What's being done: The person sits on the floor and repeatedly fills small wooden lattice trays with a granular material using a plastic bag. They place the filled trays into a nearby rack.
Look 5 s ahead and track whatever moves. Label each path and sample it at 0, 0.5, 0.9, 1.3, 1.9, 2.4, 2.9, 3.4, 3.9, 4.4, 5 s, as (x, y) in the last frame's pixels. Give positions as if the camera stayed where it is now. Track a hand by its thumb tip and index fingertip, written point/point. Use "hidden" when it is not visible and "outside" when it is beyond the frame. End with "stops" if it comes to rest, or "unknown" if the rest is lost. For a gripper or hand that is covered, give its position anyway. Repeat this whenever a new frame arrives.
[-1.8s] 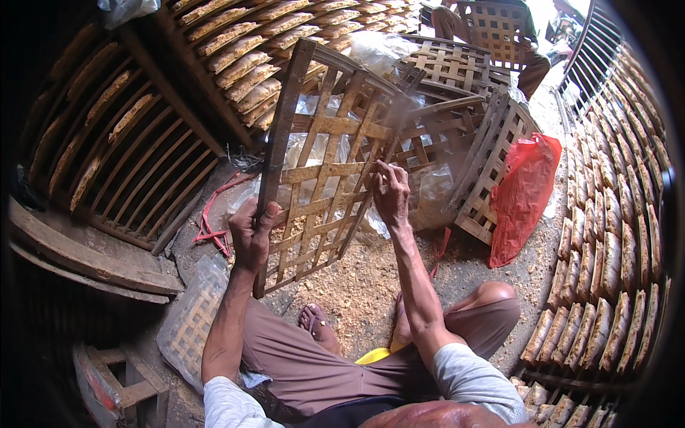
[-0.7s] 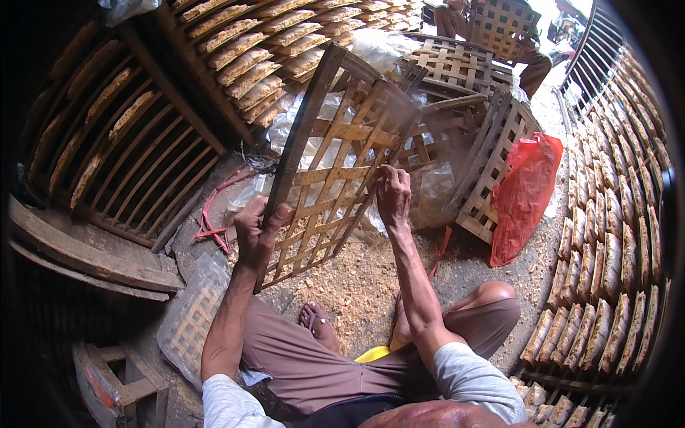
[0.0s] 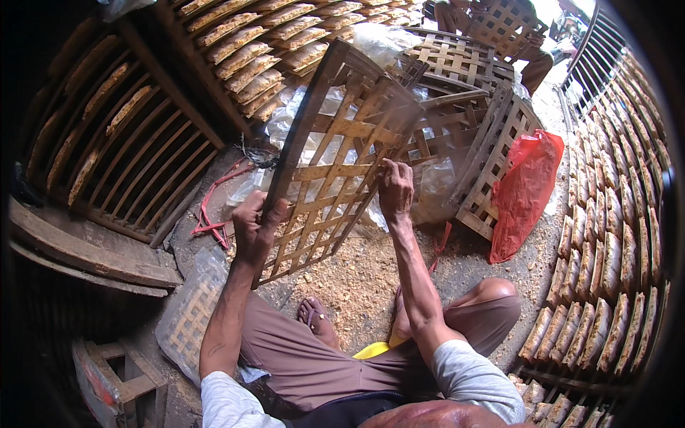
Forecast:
woven bamboo lattice tray: (335, 170) (327, 167) (323, 167) (322, 168) (333, 174) (338, 174) (346, 171) (349, 174) (335, 179) (301, 154) (302, 158)
left hand: (283, 201)/(275, 212) (274, 197)/(269, 210) (271, 197)/(271, 204) (266, 193)/(270, 201) (277, 202)/(275, 208) (287, 210)/(275, 215) (293, 212)/(280, 213) (299, 218)/(290, 211) (277, 197)/(267, 205) (241, 186)/(247, 189) (242, 188)/(251, 193)
right hand: (380, 173)/(385, 160) (382, 168)/(382, 160) (380, 168)/(381, 163) (401, 160)/(405, 150) (398, 156)/(405, 144) (403, 151)/(409, 143) (408, 147)/(412, 138) (409, 144)/(417, 139) (426, 152)/(429, 149) (404, 161)/(397, 153) (367, 156)/(362, 139)

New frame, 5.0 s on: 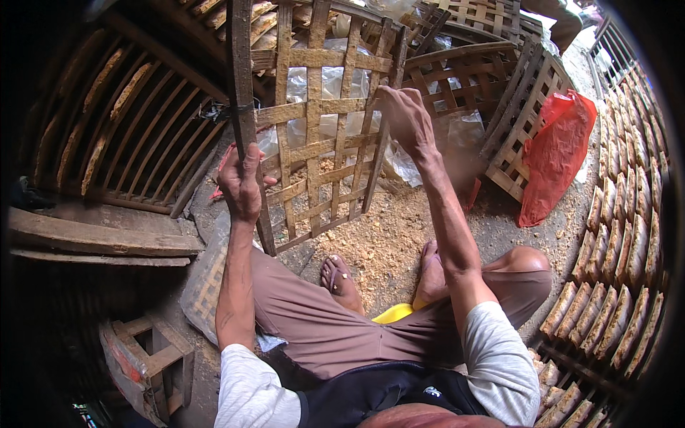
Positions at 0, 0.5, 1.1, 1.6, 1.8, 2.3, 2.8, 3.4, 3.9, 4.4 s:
woven bamboo lattice tray: (316, 110) (318, 114) (336, 122) (344, 131) (300, 122) (264, 130) (276, 139) (227, 266) (228, 290) (237, 288)
left hand: (251, 147)/(262, 152) (248, 146)/(259, 153) (248, 150)/(263, 158) (259, 148)/(269, 163) (219, 140)/(236, 152) (194, 152)/(216, 159) (208, 148)/(213, 161) (215, 307)/(227, 307) (229, 326)/(232, 327) (239, 321)/(251, 323)
right hand: (388, 106)/(383, 88) (401, 103)/(393, 91) (444, 61)/(445, 55) (461, 65)/(441, 64) (399, 95)/(392, 93) (382, 132)/(385, 142) (388, 112)/(391, 118) (397, 151)/(398, 151) (392, 195)/(395, 189) (398, 206)/(401, 202)

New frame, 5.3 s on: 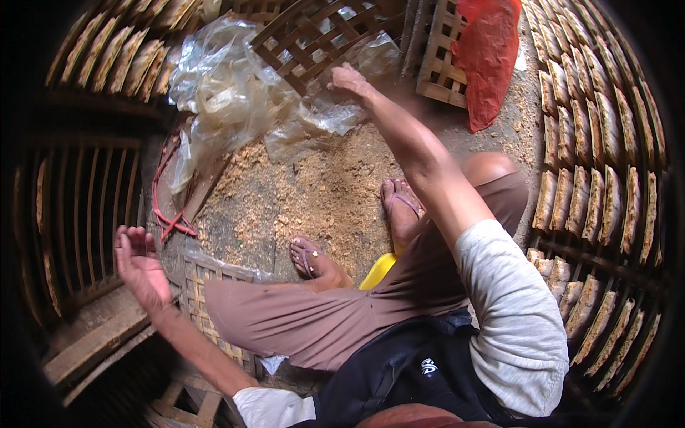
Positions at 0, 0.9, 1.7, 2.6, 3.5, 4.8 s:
translucent plastic sheet: (340, 98) (326, 89) (258, 124) (237, 155) (223, 165) (257, 159)
left hand: (121, 249)/(124, 236) (245, 174)/(235, 159) (281, 149)/(220, 110) (237, 147)/(238, 145) (206, 132)/(210, 129) (250, 148)/(252, 152)
right hand: (321, 89)/(323, 83) (332, 35)/(343, 24) (233, 43)/(228, 41) (240, 105)/(234, 85) (222, 126)/(220, 70) (237, 102)/(240, 85)

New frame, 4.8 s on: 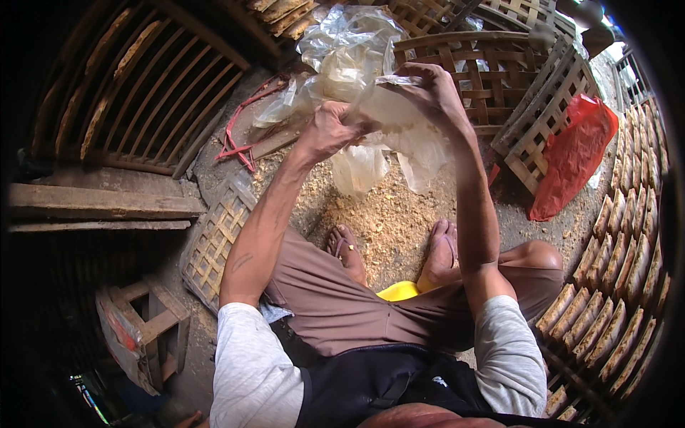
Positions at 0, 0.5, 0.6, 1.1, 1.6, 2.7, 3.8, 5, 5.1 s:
translucent plastic sheet: (387, 134) (382, 143) (381, 142) (382, 131) (390, 128) (370, 107) (364, 107) (344, 103) (340, 106)
left hand: (376, 123)/(372, 127) (384, 132)/(380, 129) (385, 132)/(379, 126) (372, 139)/(367, 132) (367, 146)/(360, 121) (343, 90)/(349, 89) (343, 83)/(347, 82) (310, 74)/(309, 73) (298, 74)/(301, 71)
right hand: (388, 82)/(394, 72) (380, 90)/(387, 83) (378, 93)/(386, 87) (384, 87)/(397, 78) (391, 84)/(402, 75) (391, 75)/(386, 64) (375, 81)/(383, 55) (383, 88)/(381, 77) (376, 102)/(377, 90)

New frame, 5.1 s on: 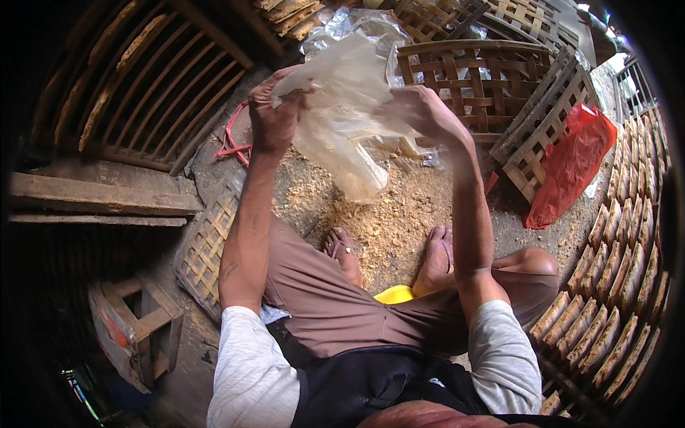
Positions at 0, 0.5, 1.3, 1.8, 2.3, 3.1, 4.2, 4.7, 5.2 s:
translucent plastic sheet: (348, 111) (342, 113) (351, 122) (373, 113) (372, 110) (409, 105) (393, 118) (407, 110) (413, 115)
left hand: (310, 77)/(311, 74) (288, 74)/(291, 74) (335, 98)/(333, 92) (367, 135)/(363, 122) (362, 111)/(366, 110) (373, 145)/(371, 133) (363, 142)/(366, 134) (362, 154)/(364, 144) (379, 148)/(379, 140)
right hand: (384, 110)/(385, 97) (388, 110)/(392, 106) (357, 101)/(367, 100) (373, 84)/(391, 90) (375, 104)/(378, 100) (423, 57)/(414, 57) (379, 97)/(383, 91) (409, 73)/(409, 71) (443, 65)/(439, 61)

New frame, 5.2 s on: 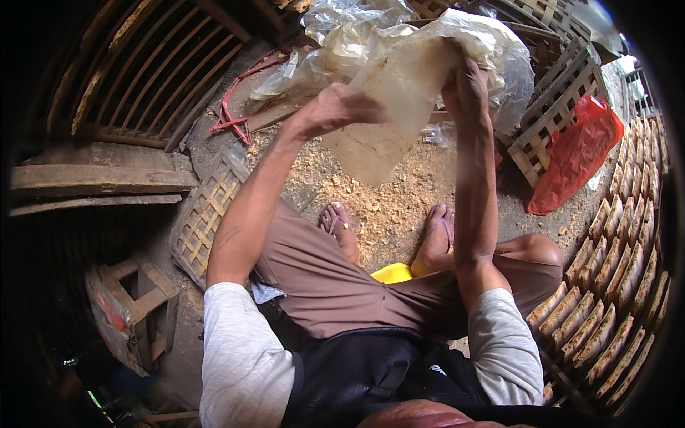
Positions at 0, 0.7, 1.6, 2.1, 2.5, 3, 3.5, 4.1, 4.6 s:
translucent plastic sheet: (415, 88) (423, 80) (347, 143) (350, 131) (368, 117) (372, 110) (386, 89) (363, 98) (352, 103)
left hand: (379, 121)/(378, 113) (368, 117)/(367, 107) (355, 108)/(354, 91) (356, 114)/(359, 106) (352, 114)/(355, 106) (366, 112)/(359, 107) (351, 101)/(352, 92) (351, 89)/(354, 73) (347, 87)/(349, 74)
right hand: (450, 39)/(445, 35) (481, 44)/(473, 40) (361, 87)/(365, 83) (365, 75)/(372, 69) (383, 64)/(383, 53) (403, 50)/(400, 47) (440, 41)/(440, 38) (380, 58)/(384, 52) (373, 67)/(379, 48)

